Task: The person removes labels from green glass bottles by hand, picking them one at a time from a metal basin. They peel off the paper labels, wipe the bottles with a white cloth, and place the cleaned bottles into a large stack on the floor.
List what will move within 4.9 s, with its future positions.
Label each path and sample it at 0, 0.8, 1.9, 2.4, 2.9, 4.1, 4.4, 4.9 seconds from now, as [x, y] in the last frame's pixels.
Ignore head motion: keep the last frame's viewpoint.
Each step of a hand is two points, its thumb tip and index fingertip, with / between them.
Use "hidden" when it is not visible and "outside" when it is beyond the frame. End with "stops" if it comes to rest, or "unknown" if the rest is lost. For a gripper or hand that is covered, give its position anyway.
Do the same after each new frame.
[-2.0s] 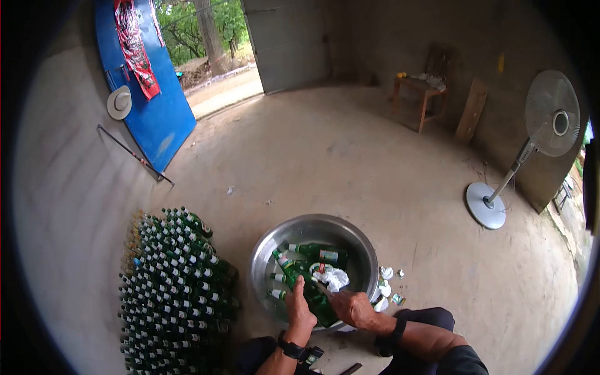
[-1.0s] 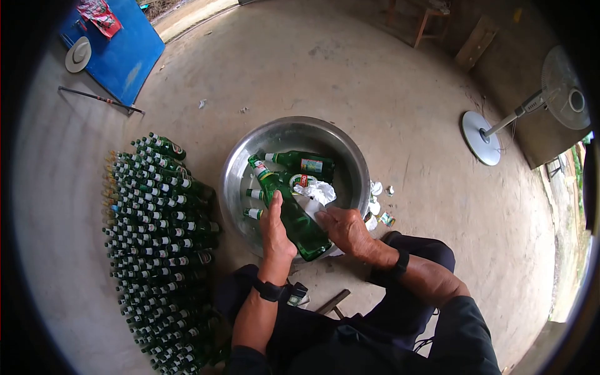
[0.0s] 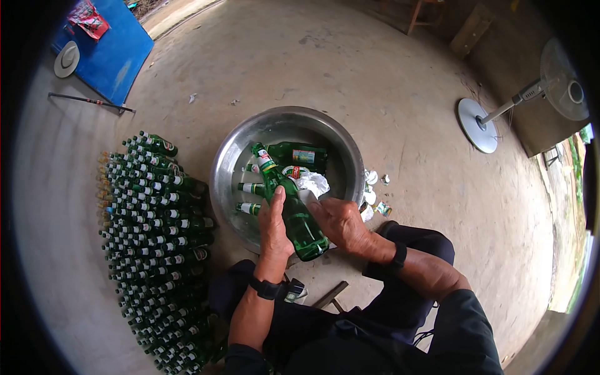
green glass bottle: [292, 208] [293, 210] [291, 209] [287, 211] [282, 213] [270, 217] [269, 217] [276, 211]
white cloth: [313, 183] [313, 183] [313, 183] [313, 183] [313, 183] [301, 185] [316, 183] [315, 201]
oval paper body label: [308, 200] [312, 203] [319, 198] [371, 176] [377, 190] hidden hidden hidden
paper neck label: [264, 160] [267, 160] [263, 156] [257, 160] [248, 161] [235, 169] [236, 175] [238, 175]
left hand: [276, 188]/[288, 184] [275, 187]/[293, 184] [263, 187]/[285, 182] [258, 189]/[292, 182] [250, 191]/[286, 182] [233, 201]/[267, 193] [231, 203]/[265, 195] [249, 199]/[268, 190]
right hand: [312, 207]/[322, 215] [316, 200]/[320, 209] [325, 191]/[319, 204] [374, 174]/[371, 180] [374, 194]/[385, 194] [316, 198]/[303, 181] [323, 197]/[327, 191] [315, 200]/[316, 201]

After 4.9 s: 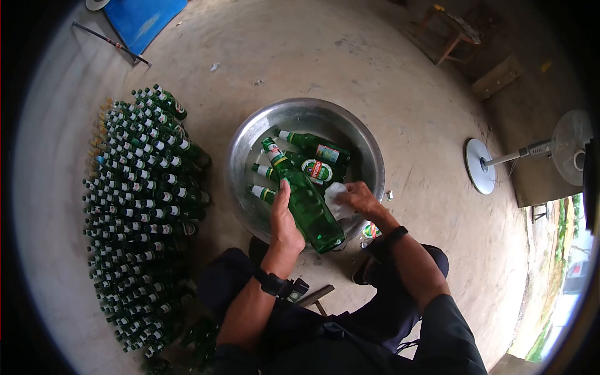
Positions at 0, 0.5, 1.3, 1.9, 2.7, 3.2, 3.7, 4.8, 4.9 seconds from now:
green glass bottle: [306, 201] [302, 183] [334, 217] [344, 220] [348, 217] [347, 210] [343, 206] [345, 214] [345, 214]
white cloth: [338, 200] [320, 204] [362, 162] [367, 169] [375, 156] [339, 181] stops
paper neck label: [275, 154] [288, 153] [331, 157] [344, 162] [352, 167] stops
left hand: [282, 182]/[300, 178] [296, 179]/[315, 181] [318, 187]/[327, 186] [326, 184]/[355, 199] [346, 208]/[348, 199] [350, 208]/[344, 191] [350, 205]/[340, 195] [356, 212]/[341, 194] [356, 211]/[340, 193]
right hand: [337, 199]/[335, 200] [323, 232]/[322, 209] [352, 159]/[342, 158] [355, 155]/[340, 164] [362, 153]/[345, 167] [349, 165]/[342, 179] [345, 176]/[342, 175] [350, 173]/[361, 158] [349, 175]/[359, 160]

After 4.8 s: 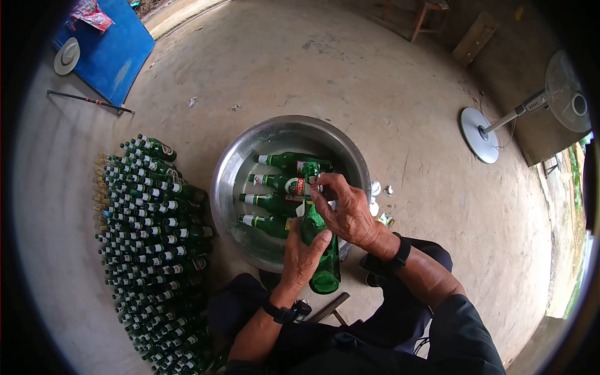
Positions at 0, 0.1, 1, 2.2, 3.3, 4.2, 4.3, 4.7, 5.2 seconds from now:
left hand: [329, 234]/[316, 215] [329, 233]/[315, 215] [331, 236]/[316, 216] [327, 230]/[317, 215] [327, 226]/[317, 214] [319, 224]/[312, 216] [317, 223]/[312, 216] [320, 222]/[315, 212] [331, 228]/[315, 212]
right hand: [313, 196]/[320, 179] [313, 198]/[319, 181] [318, 197]/[323, 182] [322, 198]/[325, 185] [323, 202]/[321, 183] [324, 206]/[322, 192] [324, 207]/[320, 182] [323, 197]/[325, 182] [326, 194]/[326, 189]

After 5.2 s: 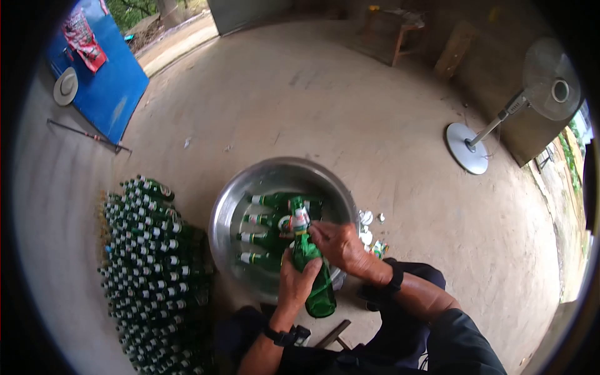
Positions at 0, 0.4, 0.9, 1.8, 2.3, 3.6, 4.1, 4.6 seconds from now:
paper neck label: [301, 218] [300, 219] [295, 217] [312, 222] [314, 225] [308, 222] [305, 221] [297, 218]
left hand: [319, 261]/[304, 248] [318, 260]/[307, 249] [306, 258]/[306, 250] [329, 267]/[315, 252] [332, 268]/[310, 251] [327, 264]/[312, 249] [323, 263]/[310, 250] [311, 257]/[304, 246]
right hand: [311, 231]/[311, 227] [310, 231]/[312, 231] [313, 230]/[309, 222] [318, 219]/[316, 216] [322, 215]/[320, 217] [322, 227]/[316, 212] [320, 230]/[313, 217] [311, 234]/[308, 215]

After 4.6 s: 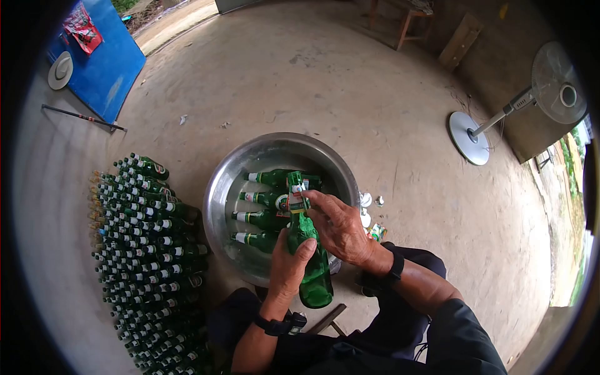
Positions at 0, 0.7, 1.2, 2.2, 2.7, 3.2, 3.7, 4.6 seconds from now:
green glass bottle: [308, 246] [310, 246] [310, 246] [310, 248] [314, 249] [311, 252] [324, 255] [318, 245]
paper neck label: [298, 197] [299, 198] [301, 199] [296, 198] [303, 198] [301, 198] [311, 200] [309, 202]
left hand: [312, 239]/[304, 227] [316, 241]/[307, 233] [320, 243]/[308, 235] [309, 237]/[307, 231] [307, 235]/[310, 229] [291, 236]/[312, 240] [316, 248]/[318, 234] [333, 257]/[318, 231]
right hand: [313, 214]/[311, 193] [315, 207]/[312, 200] [314, 208]/[311, 204] [318, 203]/[313, 200] [308, 212]/[310, 202] [309, 214]/[292, 206] [308, 204]/[301, 214] [312, 210]/[321, 201]

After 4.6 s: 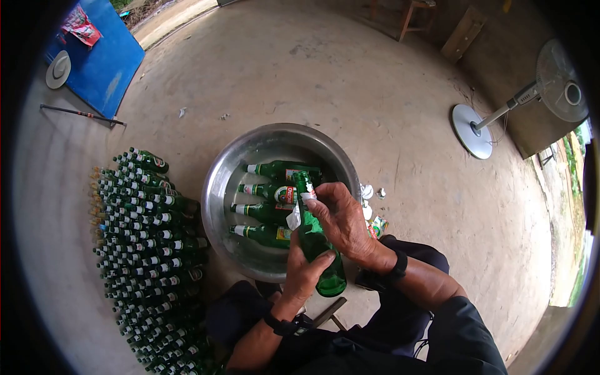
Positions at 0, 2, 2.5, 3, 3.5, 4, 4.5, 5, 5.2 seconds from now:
green glass bottle: [316, 239] [298, 250] [305, 246] [305, 255] [310, 260] [268, 251] [267, 254] [268, 253] [269, 248]
left hand: [332, 252]/[317, 225] [289, 237]/[292, 230] [300, 236]/[307, 232] [294, 242]/[312, 241] [304, 245]/[313, 241] [250, 235]/[267, 232] [246, 239]/[263, 235] [247, 232]/[264, 229] [248, 231]/[263, 226]
right hand: [310, 203]/[320, 194] [317, 206]/[322, 214] [294, 211]/[295, 212] [297, 205]/[296, 194] [294, 201]/[291, 196] [327, 183]/[330, 187] [328, 214]/[330, 213] [315, 194]/[322, 203] [310, 206]/[314, 204]

